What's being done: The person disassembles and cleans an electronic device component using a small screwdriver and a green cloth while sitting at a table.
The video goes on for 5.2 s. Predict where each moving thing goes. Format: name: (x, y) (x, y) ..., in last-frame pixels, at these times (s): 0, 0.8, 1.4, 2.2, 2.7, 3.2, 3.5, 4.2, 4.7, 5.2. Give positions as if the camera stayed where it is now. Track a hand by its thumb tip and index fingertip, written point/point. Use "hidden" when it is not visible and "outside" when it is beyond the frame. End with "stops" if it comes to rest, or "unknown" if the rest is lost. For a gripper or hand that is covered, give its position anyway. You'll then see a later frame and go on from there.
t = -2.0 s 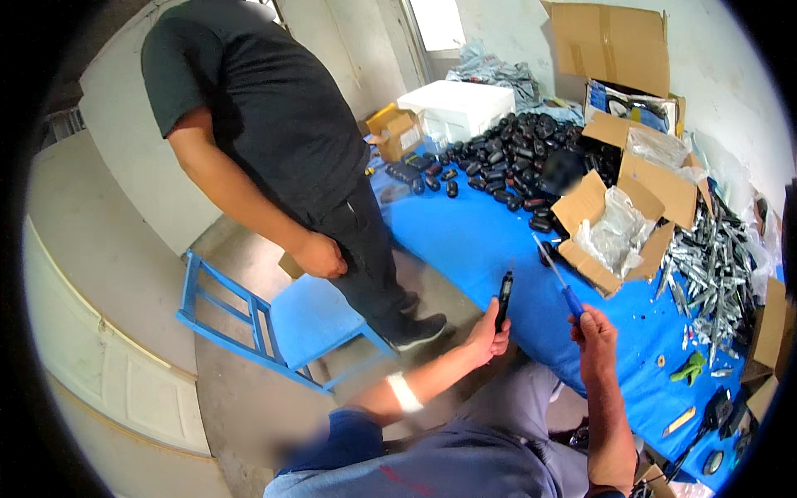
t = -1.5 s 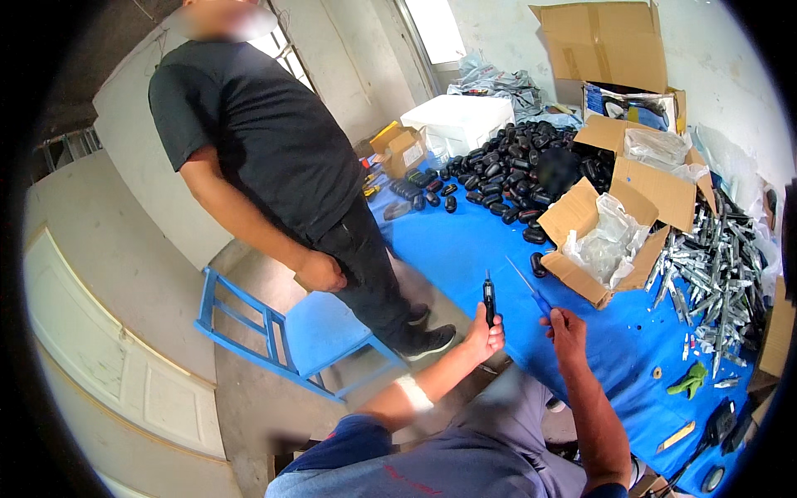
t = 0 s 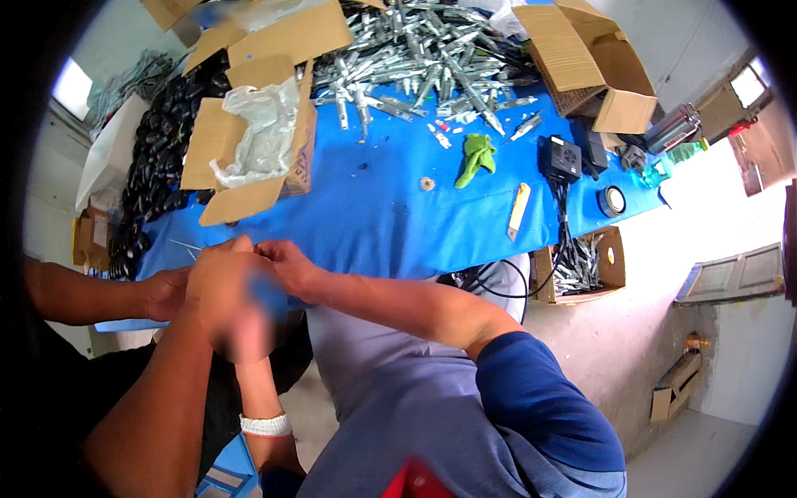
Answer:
black and silver toothbrush inner unit: hidden hidden hidden (510, 58) (480, 117) (516, 98) (527, 70) hidden hidden hidden
left hand: (210, 279)/(232, 286) (319, 224)/(326, 252) (434, 198)/(418, 212) (409, 183)/(403, 204) (395, 163)/(406, 192) (402, 169)/(408, 195) (399, 169)/(408, 199) (399, 179)/(410, 208) (407, 175)/(415, 202) (398, 170)/(409, 200)
right hand: (252, 261)/(248, 266) (444, 119)/(443, 115) (439, 69)/(452, 51) (518, 75)/(520, 69) (490, 115)/(477, 112) (519, 98)/(511, 99) (530, 78)/(530, 78) (458, 41)/(471, 43) (463, 45)/(470, 43) (488, 40)/(485, 40)

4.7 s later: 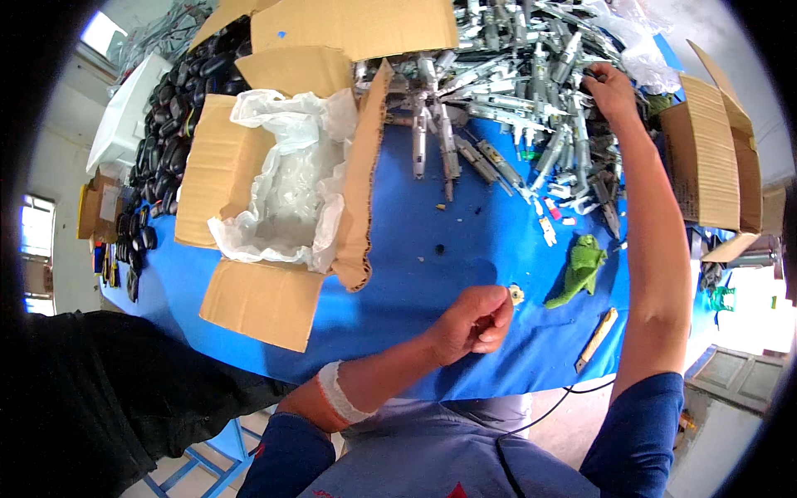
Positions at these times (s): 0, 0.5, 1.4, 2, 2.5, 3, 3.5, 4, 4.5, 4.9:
black cylindrical toothbrush motor unit: hidden (623, 86) (520, 305) (503, 314) (504, 309) (501, 319) (504, 311) (518, 308) (505, 302) (522, 304)
left hand: (495, 288)/(495, 324) (486, 281)/(489, 322) (515, 316)/(505, 337) (511, 297)/(504, 330) (515, 297)/(512, 328) (517, 310)/(512, 328) (520, 299)/(517, 328) (528, 312)/(524, 332) (518, 304)/(516, 322) (520, 313)/(511, 327)
right hand: (582, 76)/(588, 74) (620, 86)/(615, 83) (559, 349)/(555, 341) (549, 340)/(579, 305) (572, 311)/(561, 310) (551, 315)/(540, 311) (554, 320)/(548, 291) (555, 304)/(589, 274) (543, 303)/(542, 280) (560, 295)/(558, 281)

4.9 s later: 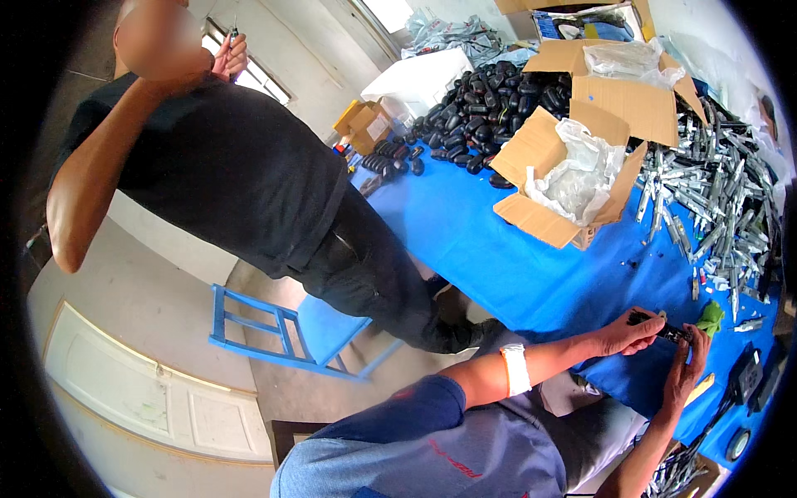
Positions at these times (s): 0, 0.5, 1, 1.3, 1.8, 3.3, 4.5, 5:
black cylindrical toothbrush motor unit: (660, 329) (664, 338) (648, 352) (648, 353) (652, 336) (659, 342) stops
small black plastic cover: hidden hidden hidden hidden (670, 326) (717, 342) (698, 327) (697, 331)
left hand: (660, 323)/(646, 342) (656, 334)/(636, 348) (642, 354)/(616, 366) (647, 361)/(623, 371) (639, 353)/(617, 364) stops
right hand: (683, 340)/(686, 329) (688, 350)/(691, 338) (673, 353)/(678, 342) (679, 349)/(687, 329) (667, 339)/(684, 320) (720, 338)/(708, 337) (699, 334)/(686, 341) (702, 331)/(686, 346)

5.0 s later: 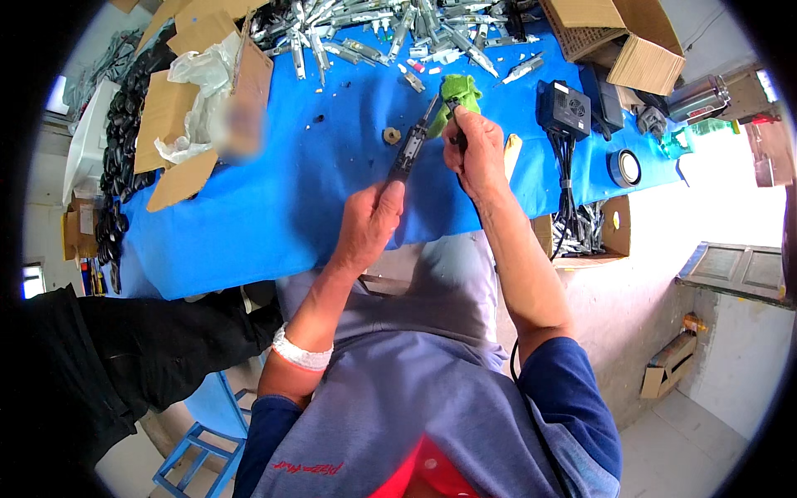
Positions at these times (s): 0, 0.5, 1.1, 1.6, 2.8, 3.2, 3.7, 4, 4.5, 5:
black cylindrical toothbrush motor unit: (408, 153) (409, 156) (410, 156) (408, 154) (407, 156) (408, 155) (398, 156) (396, 160) (392, 160) (393, 149)
small black plastic cover: (455, 115) (454, 113) (457, 109) (456, 117) (438, 145) (438, 149) (443, 123) (655, 75) hidden hidden
right hand: (461, 111)/(455, 137) (462, 108)/(451, 137) (460, 108)/(443, 128) (455, 116)/(442, 101) (416, 146)/(415, 140) (412, 155)/(410, 154) (433, 138)/(430, 120) (644, 74)/(648, 53) (669, 21)/(668, 18) (479, 96)/(483, 80)

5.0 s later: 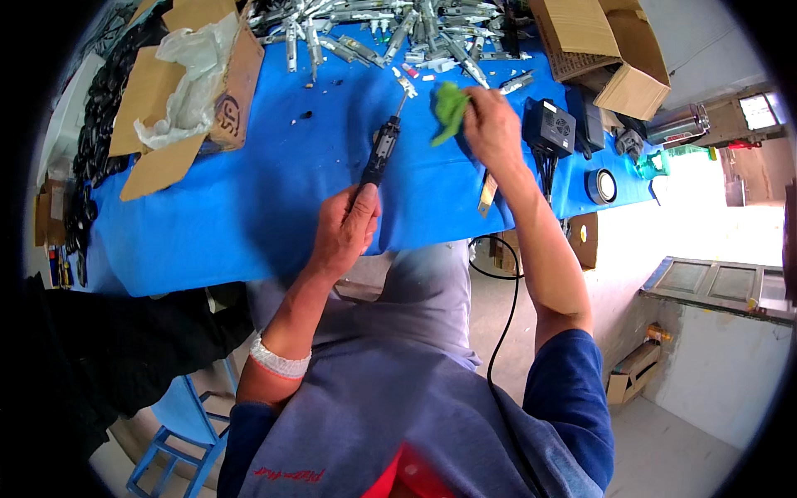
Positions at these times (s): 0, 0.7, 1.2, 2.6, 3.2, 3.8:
black cylindrical toothbrush motor unit: (380, 154) (391, 163) (381, 158) (378, 158) (392, 162) (373, 183)
green cloth: (450, 111) (393, 179) (466, 135) (386, 163) (426, 110) (380, 154)
left hand: (369, 186)/(373, 216) (382, 198)/(381, 214) (373, 194)/(370, 222) (373, 192)/(374, 219) (383, 193)/(379, 222) (379, 202)/(374, 232)
right hand: (467, 108)/(473, 92) (394, 175)/(406, 163) (454, 126)/(454, 116) (380, 163)/(373, 149) (432, 105)/(407, 116) (384, 153)/(359, 157)

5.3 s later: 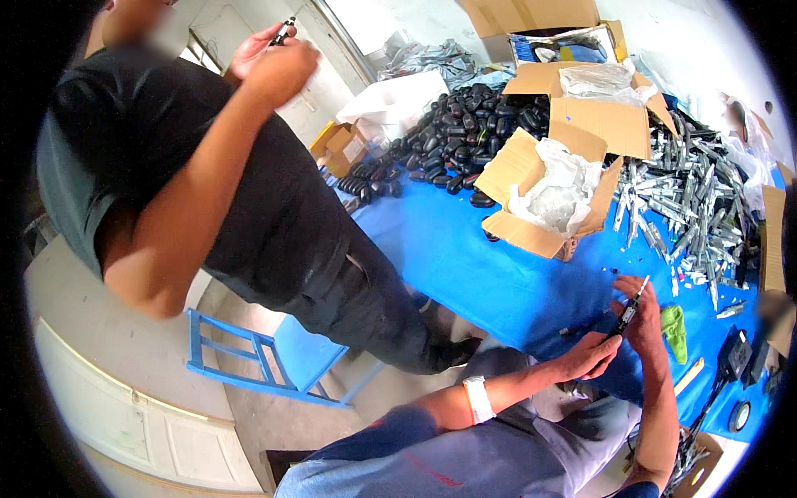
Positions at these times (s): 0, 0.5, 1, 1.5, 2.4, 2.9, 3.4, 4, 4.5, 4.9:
blue-handled screwdriver: hidden (581, 323) (638, 275) (708, 289) (721, 303) (701, 332) (691, 330) (690, 330) (675, 334) (662, 337)
black cylindrical toothbrush motor unit: (623, 320) (625, 322) (599, 292) (606, 297) (614, 308) (617, 312) (618, 307) (616, 307) (612, 302) (618, 306)
green cloth: (674, 331) (674, 331) (674, 331) (674, 331) (674, 331) (674, 331) (674, 331) (674, 331) (663, 312) (646, 343)
left hand: (619, 338)/(602, 366) (619, 340)/(602, 366) (597, 308)/(587, 340) (605, 313)/(596, 336) (611, 327)/(598, 351) (612, 330)/(598, 355) (611, 328)/(599, 353) (612, 327)/(598, 351) (605, 321)/(592, 349) (613, 325)/(600, 349)
right hand: (615, 309)/(619, 286) (586, 331)/(583, 315) (638, 286)/(647, 266) (700, 281)/(701, 277) (730, 294)/(725, 284) (694, 331)/(703, 310) (683, 340)/(683, 328) (670, 335)/(682, 320) (663, 321)/(669, 316) (646, 347)/(649, 342)

